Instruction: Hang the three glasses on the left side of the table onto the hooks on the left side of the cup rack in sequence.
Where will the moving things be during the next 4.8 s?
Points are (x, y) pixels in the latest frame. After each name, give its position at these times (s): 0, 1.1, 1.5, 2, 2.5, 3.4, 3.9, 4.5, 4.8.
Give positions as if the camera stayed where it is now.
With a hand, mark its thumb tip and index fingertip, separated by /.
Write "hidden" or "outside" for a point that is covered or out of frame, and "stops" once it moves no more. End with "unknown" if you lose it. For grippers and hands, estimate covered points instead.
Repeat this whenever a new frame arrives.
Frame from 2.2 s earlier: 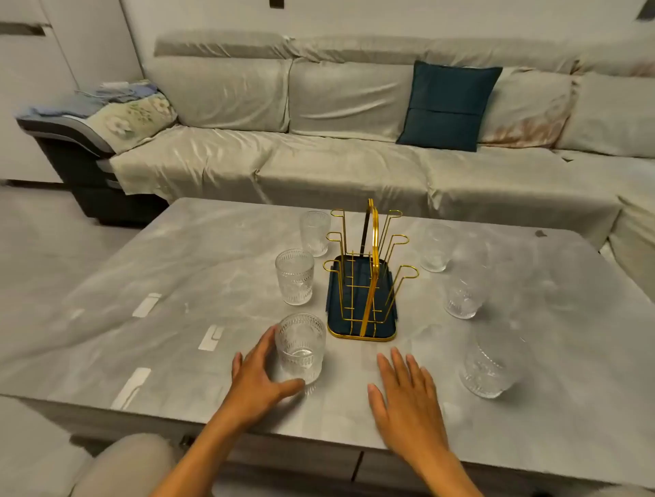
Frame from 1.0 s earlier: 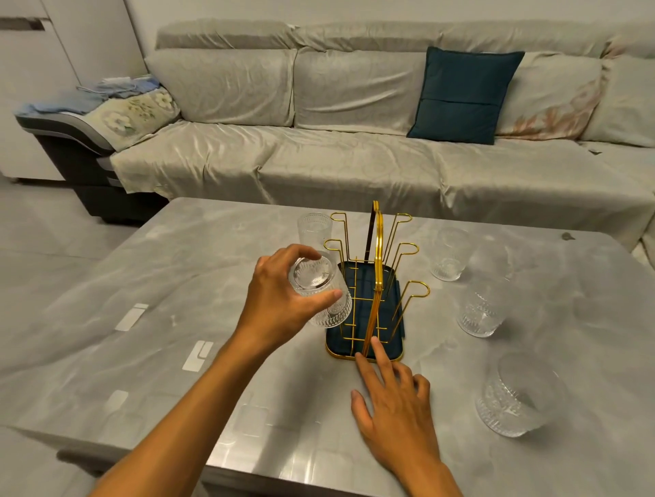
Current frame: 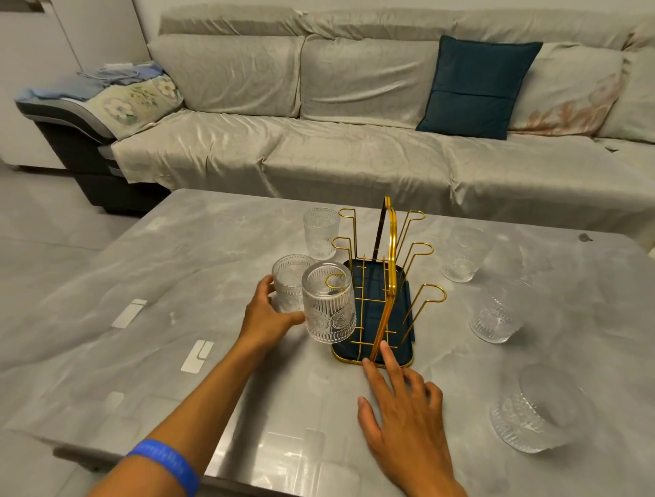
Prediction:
ribbed clear glass: (291, 283) (331, 229) (342, 251) (334, 255) stops
ribbed clear glass: (321, 233) (321, 233) (321, 233) (321, 233) (319, 227) (331, 189) (349, 218) (341, 224) (341, 224)
left hand: (311, 317)/(282, 280) (345, 230)/(328, 195) (353, 254)/(349, 220) (295, 222)/(296, 216) (325, 245)/(310, 230) (343, 181)/(316, 158) (357, 225)/(345, 195) (329, 198)/(313, 190) (309, 357)/(308, 338)
right hand: (360, 403)/(368, 364) (357, 410)/(367, 372) (357, 410)/(367, 372) (357, 412)/(366, 373) (358, 381)/(364, 373) (363, 379)/(366, 392) (362, 378)/(365, 389) (360, 384)/(366, 376) (365, 401)/(367, 363)

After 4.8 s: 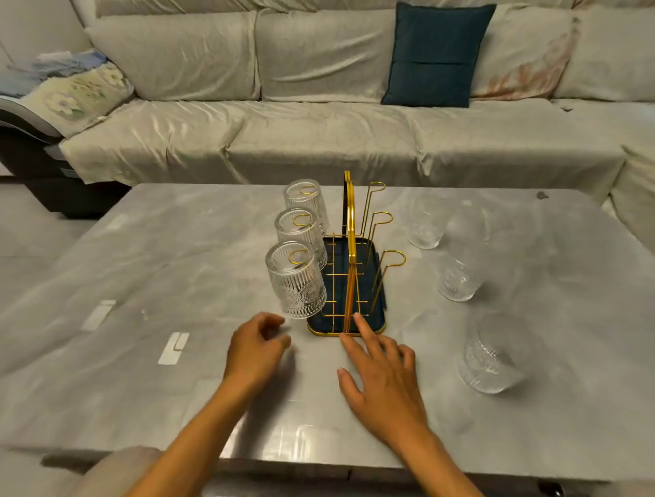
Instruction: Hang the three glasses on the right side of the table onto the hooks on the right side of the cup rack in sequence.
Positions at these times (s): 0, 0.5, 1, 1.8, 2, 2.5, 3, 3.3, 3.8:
ribbed clear glass: (497, 354) (497, 354) (466, 331) (396, 280) stops
ribbed clear glass: (464, 274) (464, 274) (464, 274) (466, 273) (466, 273) (468, 272) (457, 228) (435, 194) (389, 224)
left hand: (285, 335)/(283, 317) (325, 330)/(322, 321) (317, 330)/(319, 324) (320, 332)/(322, 326) (320, 333)/(321, 327) (320, 333)/(320, 326) (322, 333)/(319, 325) (315, 333)/(287, 304) (314, 333)/(277, 304)
right hand: (340, 368)/(340, 333) (465, 392)/(525, 372) (449, 355)/(481, 318) (387, 276)/(396, 242) (388, 278)/(398, 243) (449, 288)/(496, 263) (452, 239)/(478, 217) (429, 185)/(450, 162) (375, 224)/(385, 195)

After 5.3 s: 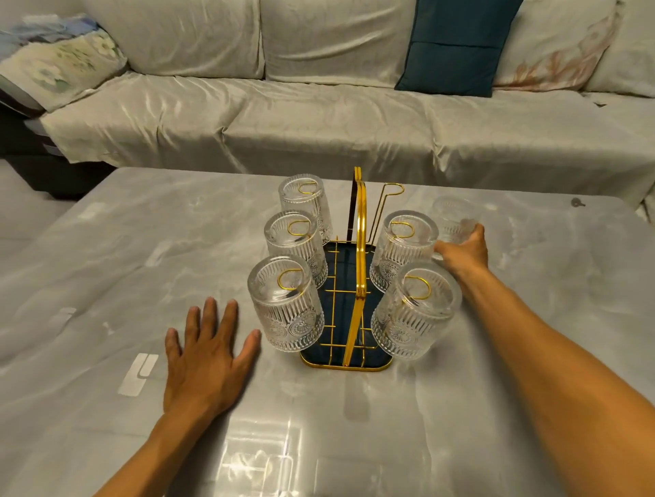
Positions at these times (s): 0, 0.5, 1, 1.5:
ribbed clear glass: (452, 225) (476, 158) (409, 167) (392, 194)
right hand: (425, 241)/(459, 226) (465, 160)/(503, 140) (396, 168)/(420, 122) (378, 206)/(394, 169)

